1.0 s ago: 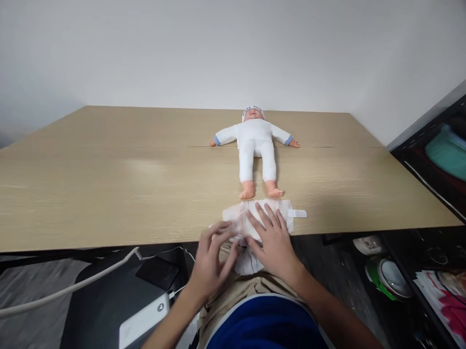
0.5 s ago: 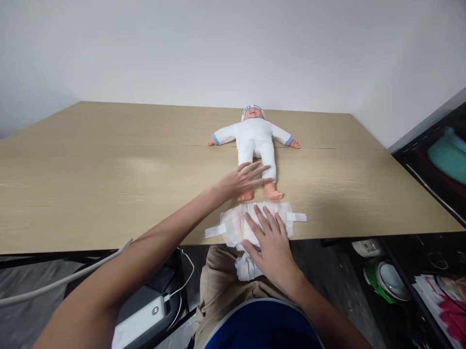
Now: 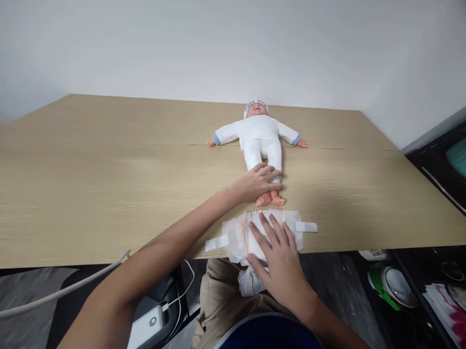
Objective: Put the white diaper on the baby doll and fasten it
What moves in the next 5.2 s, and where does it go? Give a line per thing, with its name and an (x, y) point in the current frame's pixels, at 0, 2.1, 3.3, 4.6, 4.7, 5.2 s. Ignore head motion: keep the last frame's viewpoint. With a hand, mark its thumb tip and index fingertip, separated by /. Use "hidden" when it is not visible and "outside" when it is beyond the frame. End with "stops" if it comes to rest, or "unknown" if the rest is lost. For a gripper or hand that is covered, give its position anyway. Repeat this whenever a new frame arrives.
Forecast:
baby doll in white outfit: (261, 141) (265, 121) (262, 126) (264, 141) (262, 140) (259, 138)
white diaper with orange print: (258, 244) hidden (259, 170) (261, 175) stops
left hand: (266, 192)/(278, 190) (277, 141)/(280, 127) (277, 139)/(277, 121) (250, 179)/(251, 169) (240, 182)/(245, 176) (232, 192)/(247, 185)

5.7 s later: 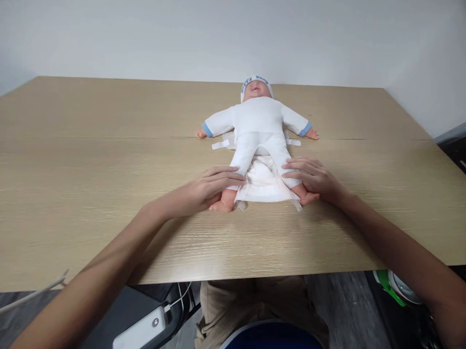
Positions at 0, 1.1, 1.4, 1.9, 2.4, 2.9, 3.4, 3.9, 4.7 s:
white diaper with orange print: (263, 174) (261, 151) (259, 136) (257, 141) (256, 152) (253, 150) (251, 152) (259, 152) (254, 158)
left hand: (227, 195)/(247, 188) (245, 141)/(242, 142) (249, 106)/(235, 121) (246, 109)/(234, 122) (246, 117)/(230, 134) (243, 119)/(233, 137) (230, 115)/(229, 122) (263, 134)/(267, 133) (283, 149)/(279, 140)
right hand: (296, 179)/(284, 180) (282, 142)/(283, 152) (274, 112)/(274, 127) (270, 118)/(270, 125) (273, 130)/(271, 137) (268, 122)/(262, 117) (254, 144)/(243, 126) (295, 151)/(298, 152) (289, 157)/(298, 160)

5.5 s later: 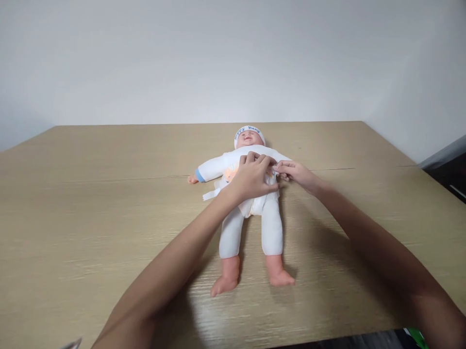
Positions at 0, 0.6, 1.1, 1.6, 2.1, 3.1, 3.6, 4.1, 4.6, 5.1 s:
left hand: (277, 184)/(275, 167) (267, 178)/(274, 161) (268, 178)/(273, 164) (265, 169)/(272, 163) (234, 168)/(237, 165) (215, 195)/(211, 193) (217, 196)/(213, 196) (213, 185)/(212, 180) (217, 170)/(216, 167) (233, 167)/(231, 165)
right hand: (270, 168)/(281, 175) (268, 167)/(278, 176) (267, 167)/(273, 176) (276, 184)/(267, 173) (276, 187)/(263, 170) (227, 175)/(221, 167) unknown

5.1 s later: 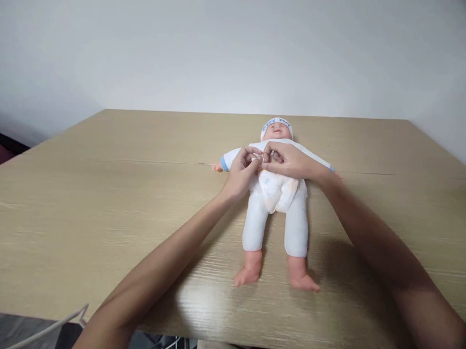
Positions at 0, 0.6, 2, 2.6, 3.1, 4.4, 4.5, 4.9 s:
left hand: (262, 158)/(260, 156) (255, 161)/(253, 159) (260, 183)/(274, 168) (274, 233)/(262, 239) (274, 206)/(263, 210) (269, 199)/(256, 193) (269, 200)/(256, 189) (272, 201)/(260, 193)
right hand: (262, 166)/(268, 165) (258, 159)/(271, 167) (275, 149)/(275, 144) (291, 252)/(289, 258) (293, 215)/(289, 204) (292, 210)/(303, 197) (294, 208)/(306, 199) (293, 206)/(302, 202)

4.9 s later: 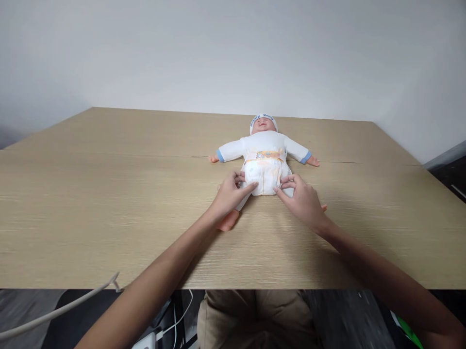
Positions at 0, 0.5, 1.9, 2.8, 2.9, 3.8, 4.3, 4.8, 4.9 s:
left hand: (257, 183)/(248, 179) (257, 183)/(248, 180) (259, 184)/(255, 181) (260, 184)/(257, 182) (260, 182)/(257, 182) (258, 183)/(254, 181) (257, 178)/(254, 181) (251, 179)/(244, 187) (253, 181)/(247, 188)

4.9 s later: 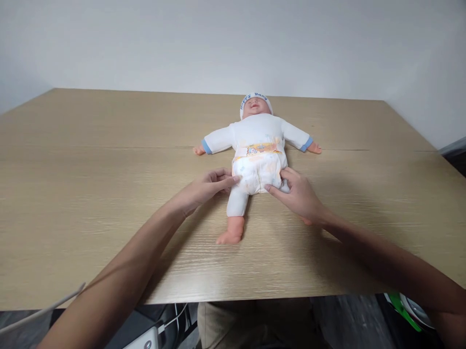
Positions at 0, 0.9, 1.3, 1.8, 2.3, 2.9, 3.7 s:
left hand: (247, 178)/(240, 185) (254, 187)/(245, 181) (259, 184)/(255, 177) (250, 172)/(246, 176) (243, 171)/(240, 177) (249, 148)/(240, 148) (225, 128)/(219, 131)
right hand: (266, 185)/(278, 188) (262, 186)/(271, 187) (262, 185)/(264, 181) (268, 188)/(280, 188) (276, 183)/(281, 182) (272, 144)/(274, 138) (290, 120)/(291, 124)

